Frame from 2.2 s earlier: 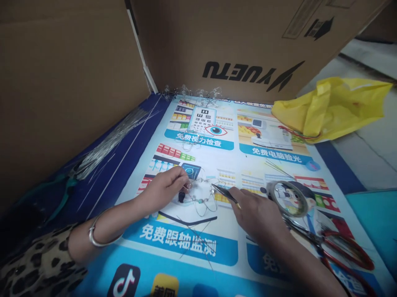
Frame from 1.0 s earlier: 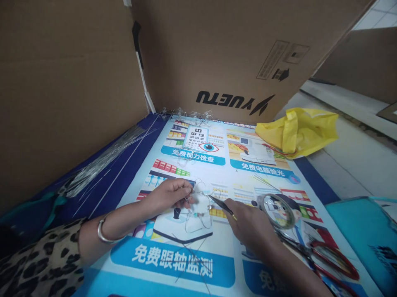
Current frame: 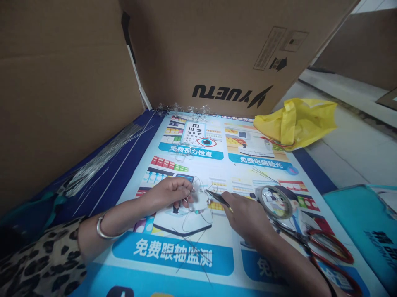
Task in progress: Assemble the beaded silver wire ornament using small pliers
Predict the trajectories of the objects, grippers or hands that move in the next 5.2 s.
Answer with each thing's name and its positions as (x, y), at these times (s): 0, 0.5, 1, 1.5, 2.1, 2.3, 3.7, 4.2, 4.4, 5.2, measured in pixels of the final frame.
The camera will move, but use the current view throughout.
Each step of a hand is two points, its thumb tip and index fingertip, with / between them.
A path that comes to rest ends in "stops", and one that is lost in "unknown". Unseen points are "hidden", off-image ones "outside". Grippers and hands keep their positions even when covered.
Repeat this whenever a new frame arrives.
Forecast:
beaded silver wire ornament: (197, 202) (196, 202) (196, 200) (195, 204) (196, 209) (197, 209) (200, 206) (196, 207) (196, 207) (195, 212)
left hand: (193, 191)/(192, 193) (192, 192)/(189, 195) (193, 191)/(188, 194) (190, 195)/(186, 197) (193, 196)/(191, 200) (195, 193)/(192, 201) (202, 191)/(202, 198) (200, 190)/(202, 198) (201, 192)/(202, 199) (201, 191)/(205, 188)

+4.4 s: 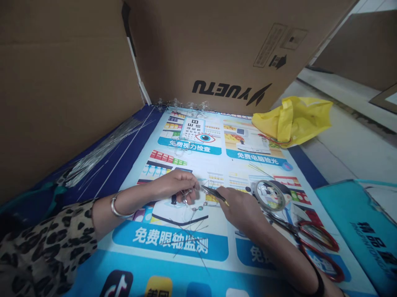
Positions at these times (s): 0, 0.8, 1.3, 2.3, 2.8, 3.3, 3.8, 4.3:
small pliers with yellow-black handles: (216, 194) (213, 194) (210, 191) (208, 195) stops
left hand: (198, 184)/(200, 191) (199, 183)/(203, 181) (198, 184)/(195, 188) (194, 182)/(189, 186) (191, 183)/(188, 185) stops

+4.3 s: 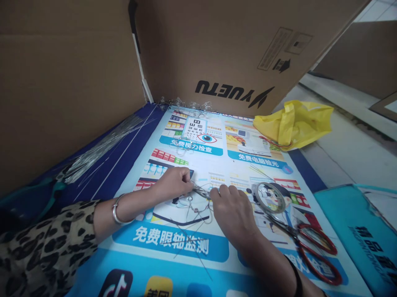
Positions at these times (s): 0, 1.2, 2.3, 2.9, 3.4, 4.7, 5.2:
small pliers with yellow-black handles: (207, 195) (206, 196) (204, 196) (205, 197) (205, 198) (211, 190) (216, 190)
left hand: (192, 185)/(187, 186) (190, 185)/(189, 181) (188, 188)/(187, 183) (190, 188)/(190, 182) (187, 191)/(192, 185) (192, 190)/(197, 182) (195, 181)/(194, 181)
right hand: (220, 197)/(216, 198) (219, 198)/(216, 200) (220, 200)/(215, 202) (219, 199)/(216, 201) (218, 195)/(216, 198) (220, 193)/(219, 194) (221, 193)/(224, 194)

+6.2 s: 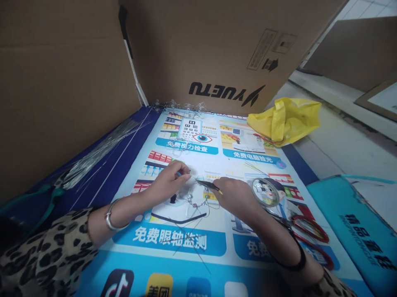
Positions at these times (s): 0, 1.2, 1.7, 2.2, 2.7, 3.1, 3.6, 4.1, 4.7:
small pliers with yellow-black handles: (211, 186) (213, 188) (216, 188) (215, 187) (212, 191) (207, 195) (206, 198) (210, 195) (212, 192)
beaded silver wire ornament: (198, 193) (201, 197) (200, 194) (198, 197) (194, 199) (191, 200) (192, 203) (193, 201) (196, 197)
left hand: (190, 174)/(189, 175) (197, 193)/(192, 194) (194, 186)/(192, 190) (198, 187)/(193, 191) (198, 183)/(194, 195) (199, 185)/(193, 196) (199, 186)/(191, 196) (200, 186)/(192, 196) (196, 191)/(198, 192)
right hand: (213, 188)/(216, 189) (221, 191)/(221, 193) (220, 190)/(223, 192) (225, 191)/(223, 192) (220, 195)/(220, 196) (215, 197)/(214, 198) stops

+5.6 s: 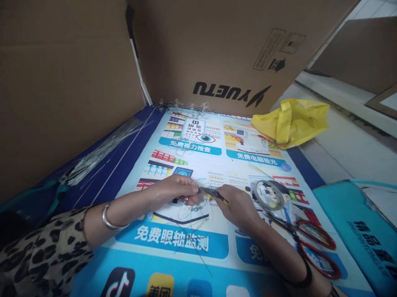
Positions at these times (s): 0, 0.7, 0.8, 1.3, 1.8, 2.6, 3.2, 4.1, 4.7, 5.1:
left hand: (200, 190)/(199, 200) (201, 191)/(196, 194) (201, 191)/(195, 193) (202, 190)/(195, 195) (201, 191)/(194, 198) (198, 191)/(194, 195) (196, 188)/(194, 192) (197, 192)/(193, 194) (196, 187)/(192, 191) (198, 187)/(194, 190)
right hand: (218, 197)/(218, 199) (218, 198)/(217, 198) (218, 198)/(218, 197) (224, 192)/(222, 193) (224, 193)/(222, 193) (225, 196)/(221, 191) (226, 195)/(222, 188) (225, 196)/(219, 192) (231, 189)/(227, 184) (230, 195)/(224, 189)

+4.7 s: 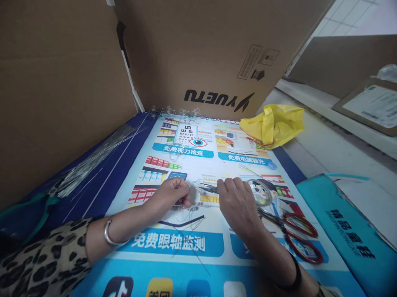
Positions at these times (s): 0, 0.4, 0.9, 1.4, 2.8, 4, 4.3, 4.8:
small pliers with yellow-black handles: (213, 190) (212, 192) (212, 191) (211, 194) (209, 193) (211, 194) (210, 194) (211, 198)
beaded silver wire ornament: (192, 199) (193, 201) (193, 201) (191, 201) (195, 204) (197, 206) (198, 201) (197, 203)
left hand: (191, 190)/(187, 194) (192, 190)/(189, 192) (192, 193)/(190, 192) (190, 193)/(189, 190) (201, 200)/(204, 190) (195, 194)/(200, 191) (195, 194)/(196, 198) (197, 192)/(197, 196)
right hand: (223, 189)/(220, 185) (223, 195)/(217, 190) (222, 191)/(217, 185) (221, 196)/(215, 191) (220, 194)/(215, 191) (223, 197)/(217, 196) (221, 200)/(217, 199) (222, 200)/(216, 196)

